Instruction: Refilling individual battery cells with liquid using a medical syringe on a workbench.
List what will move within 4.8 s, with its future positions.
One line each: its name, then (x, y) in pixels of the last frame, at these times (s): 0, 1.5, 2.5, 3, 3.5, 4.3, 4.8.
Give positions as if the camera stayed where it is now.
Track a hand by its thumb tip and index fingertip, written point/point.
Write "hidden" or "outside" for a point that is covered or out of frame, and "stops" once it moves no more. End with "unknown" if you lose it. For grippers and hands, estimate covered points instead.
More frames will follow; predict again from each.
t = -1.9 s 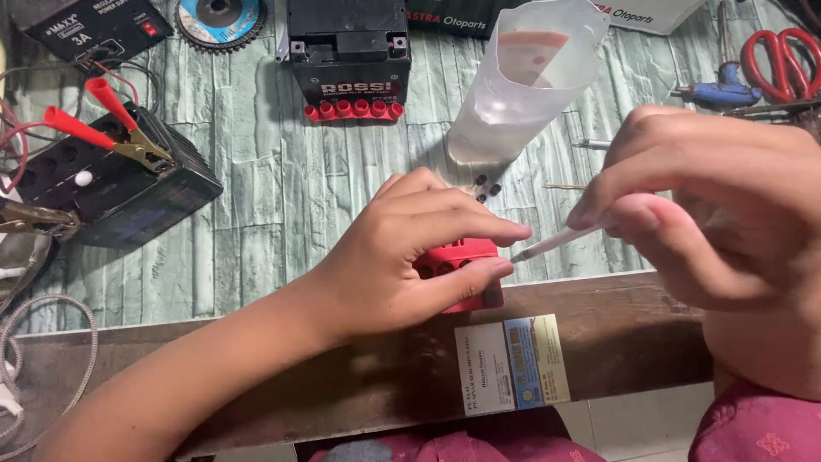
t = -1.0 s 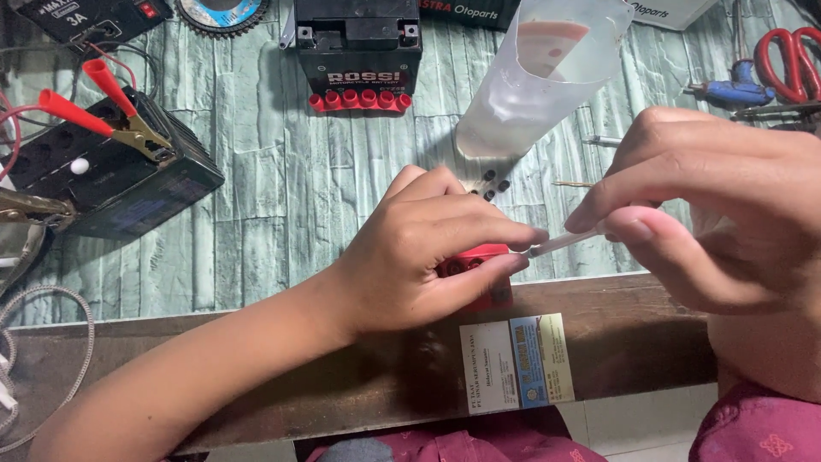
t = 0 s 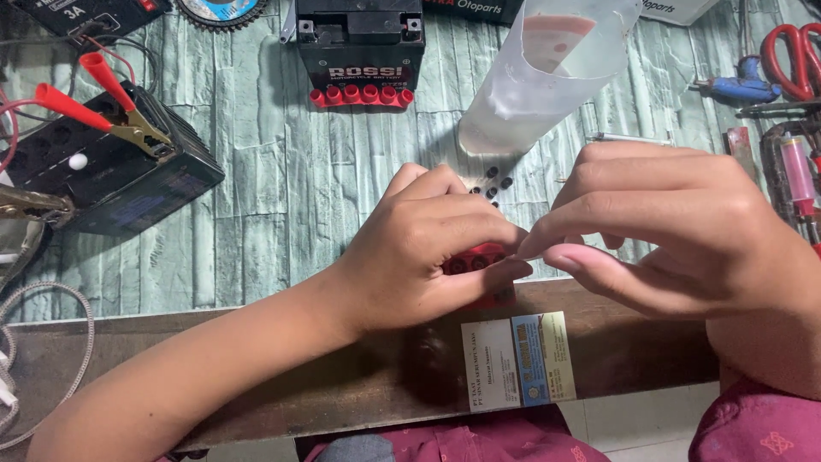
thin clear syringe with white plunger and blue needle hub: (529, 254) (538, 252) (544, 252) (552, 251) (556, 248) (552, 251) (562, 248)
left hand: (527, 270)/(511, 254) (519, 259)/(524, 250) (521, 260)/(526, 257) (523, 265)/(527, 256) (524, 264)/(526, 257) (524, 265)/(524, 259) (502, 259)/(512, 245)
right hand: (546, 252)/(530, 245) (556, 244)/(555, 232) (582, 225)/(586, 215) (608, 216)/(600, 207) (632, 201)/(619, 192) (632, 197)/(635, 192) (715, 293)/(532, 258)

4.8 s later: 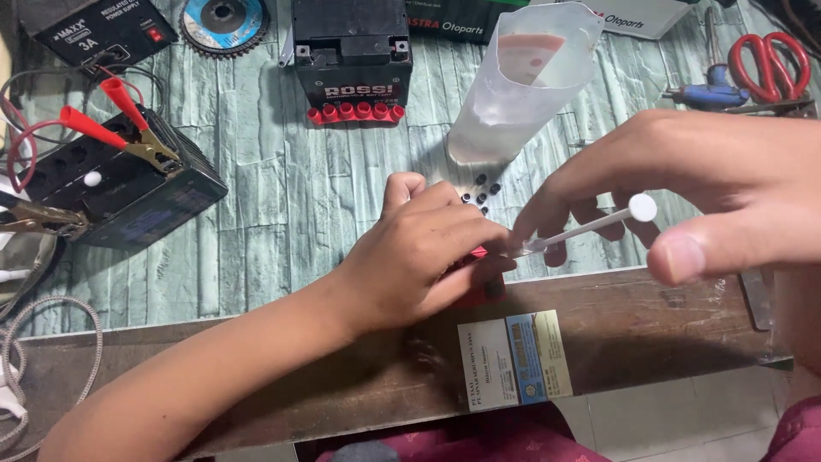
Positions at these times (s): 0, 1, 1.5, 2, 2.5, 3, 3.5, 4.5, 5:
thin clear syringe with white plunger and blue needle hub: (541, 243) (681, 83) (744, 11) (701, 24) (700, 25) (694, 24) (691, 26) stops
left hand: (491, 259)/(499, 244) (401, 120)/(411, 177) (404, 156)/(380, 207) (415, 168)/(388, 211) stops

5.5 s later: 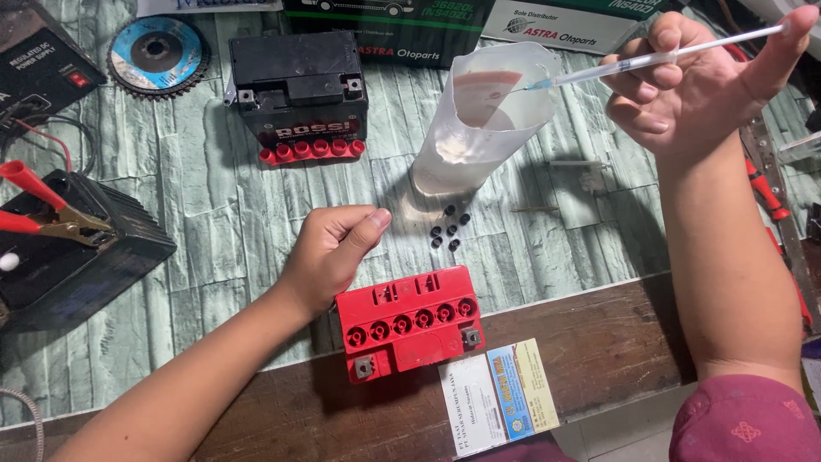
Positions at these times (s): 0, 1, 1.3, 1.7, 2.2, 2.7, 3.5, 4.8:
thin clear syringe with white plunger and blue needle hub: (638, 63) (626, 62) (626, 63) (633, 63) (636, 63) (633, 65) (625, 64) (611, 64)
right hand: (813, 17)/(664, 49) (673, 41)/(662, 50) (660, 40)/(662, 54) (715, 62)/(659, 53) (759, 67)/(664, 54) (751, 57)/(662, 55) (741, 35)/(664, 51) (715, 39)/(662, 48)

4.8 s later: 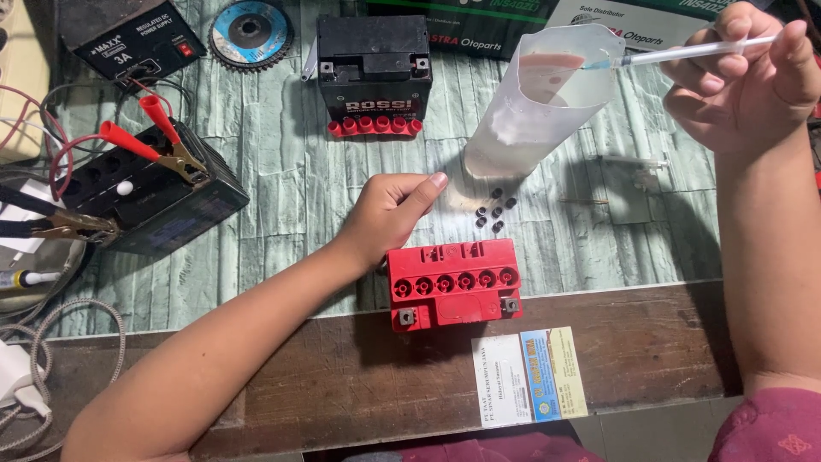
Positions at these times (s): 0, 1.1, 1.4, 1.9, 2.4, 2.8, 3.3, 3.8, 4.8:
thin clear syringe with white plunger and blue needle hub: (680, 54) (678, 62) (706, 52) (658, 207) (599, 224) (593, 234) (599, 238) (590, 239) (584, 243)
left hand: (441, 180)/(400, 220) (441, 180)/(402, 219) (442, 181)/(403, 219) (443, 180)/(408, 220) (474, 202)/(490, 209) (532, 261)/(557, 235) (553, 253)/(571, 237) (557, 261)/(566, 242) (556, 259)/(551, 250)
right hand: (794, 29)/(736, 38) (786, 42)/(734, 53) (790, 50)/(775, 48) (729, 154)/(692, 170) (635, 191)/(609, 195) (631, 204)/(604, 208) (638, 211)/(614, 212) (621, 218)/(594, 221) (615, 224)/(587, 213)

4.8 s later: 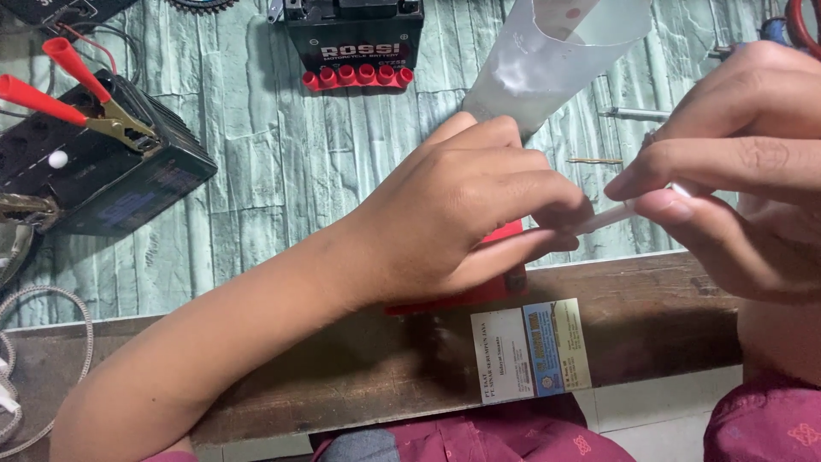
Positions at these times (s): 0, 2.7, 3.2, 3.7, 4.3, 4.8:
thin clear syringe with white plunger and blue needle hub: (608, 217) (634, 217) (680, 168) (710, 172) (711, 192) (740, 195)
left hand: (573, 237)/(568, 226) (552, 252)/(576, 233) (541, 226)/(603, 193) (574, 226)/(602, 198) (573, 233)/(604, 206) (585, 249)/(606, 189)

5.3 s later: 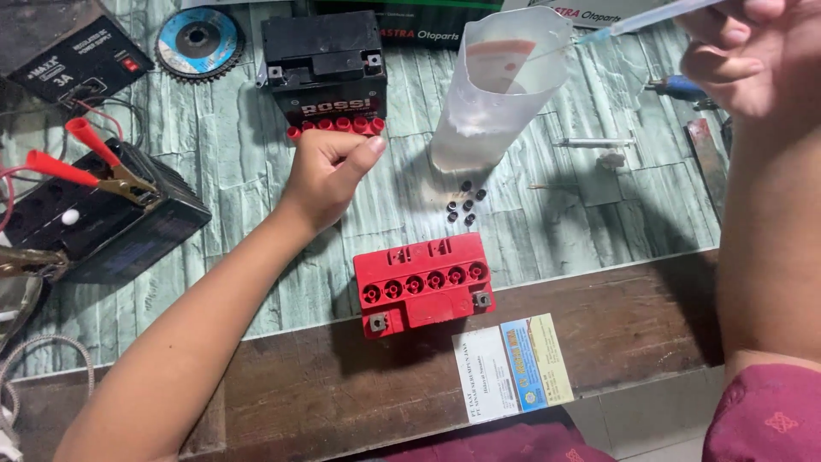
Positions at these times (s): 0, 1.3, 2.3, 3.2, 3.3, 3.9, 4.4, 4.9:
thin clear syringe with white plunger and blue needle hub: (667, 13) (642, 19) (636, 20) (638, 25) (637, 26) (639, 28) (623, 44) (662, 32)
left hand: (381, 142)/(339, 184) (396, 156)/(347, 190) stops
right hand: outside/(778, 9) outside/(710, 7) outside/(745, 2) (804, 4)/(720, 4) (804, 1)/(716, 7) outside/(711, 19) (704, 10)/(655, 32) outside/(711, 19)

